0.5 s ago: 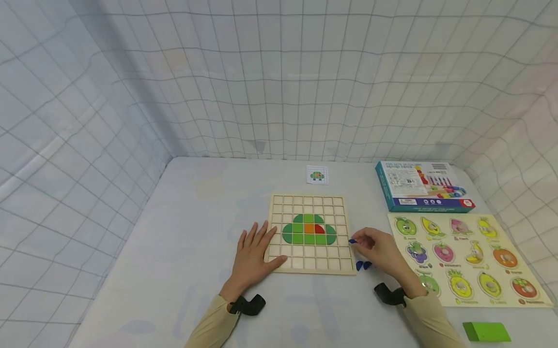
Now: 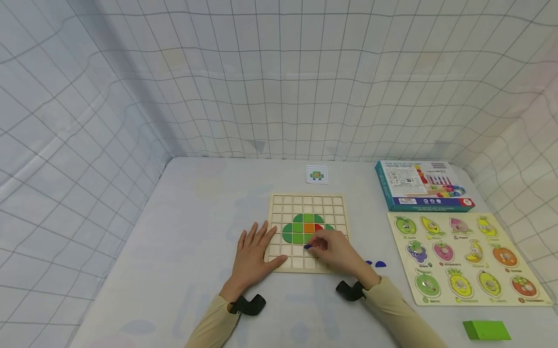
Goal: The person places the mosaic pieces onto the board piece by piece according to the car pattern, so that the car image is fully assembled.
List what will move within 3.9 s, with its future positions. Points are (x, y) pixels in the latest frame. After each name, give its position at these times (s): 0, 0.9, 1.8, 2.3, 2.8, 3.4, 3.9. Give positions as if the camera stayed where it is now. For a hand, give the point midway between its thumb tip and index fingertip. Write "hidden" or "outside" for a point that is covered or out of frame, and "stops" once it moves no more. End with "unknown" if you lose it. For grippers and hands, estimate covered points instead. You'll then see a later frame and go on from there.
blue semicircle mosaic piece: (308, 246) (297, 249) stops
right hand: (300, 249) (287, 249) (290, 250) (323, 248) (357, 252) (354, 265) (356, 262)

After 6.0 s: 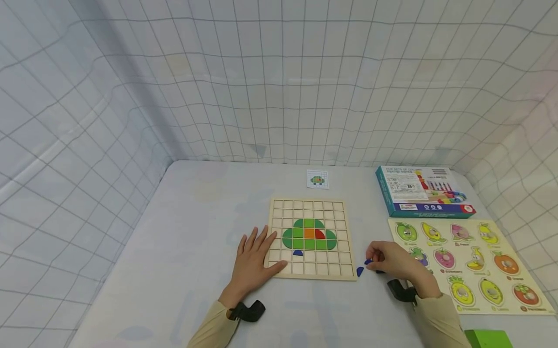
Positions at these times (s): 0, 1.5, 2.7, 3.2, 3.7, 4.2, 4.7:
blue semicircle mosaic piece: (368, 261) (337, 253) (298, 257) stops
right hand: (358, 263) (324, 256) (288, 259) stops

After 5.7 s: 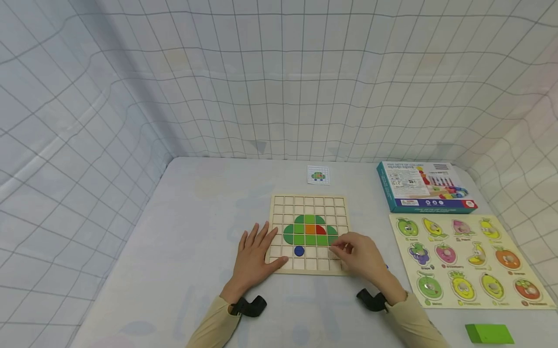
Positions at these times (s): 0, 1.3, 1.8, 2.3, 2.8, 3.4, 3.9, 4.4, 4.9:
blue semicircle mosaic piece: hidden (362, 269) (363, 271) (364, 270) (365, 272) (365, 269) (349, 254) (329, 252) (322, 250)
right hand: (322, 250) (354, 269) (355, 271) (354, 271) (357, 272) (356, 270) (339, 256) (319, 254) (313, 251)

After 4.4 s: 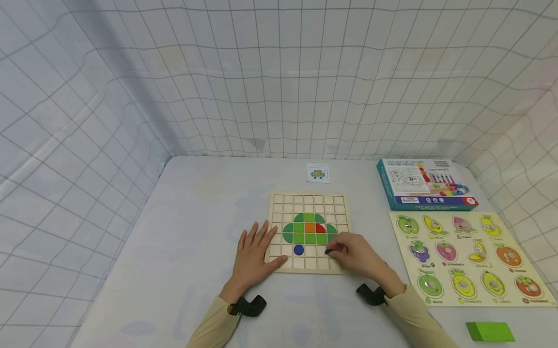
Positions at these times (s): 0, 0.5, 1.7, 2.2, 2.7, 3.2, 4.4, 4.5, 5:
right hand: (319, 253) (312, 250) (317, 248) (357, 251) (372, 262) (364, 261) (361, 266) stops

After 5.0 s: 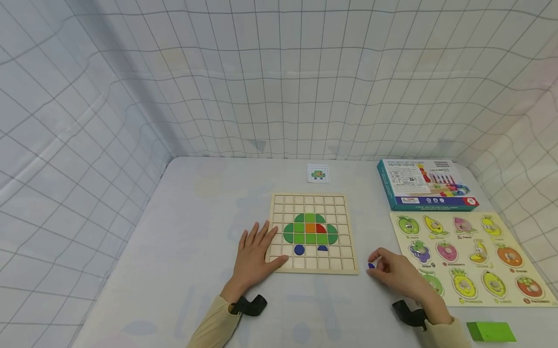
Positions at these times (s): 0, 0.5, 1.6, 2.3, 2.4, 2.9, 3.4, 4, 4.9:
blue semicircle mosaic piece: (371, 266) (370, 268) (366, 265) (365, 260) (360, 257) (334, 254) (323, 254) stops
right hand: (358, 266) (360, 268) (357, 267) (355, 262) (351, 258) (327, 255) (316, 254) stops

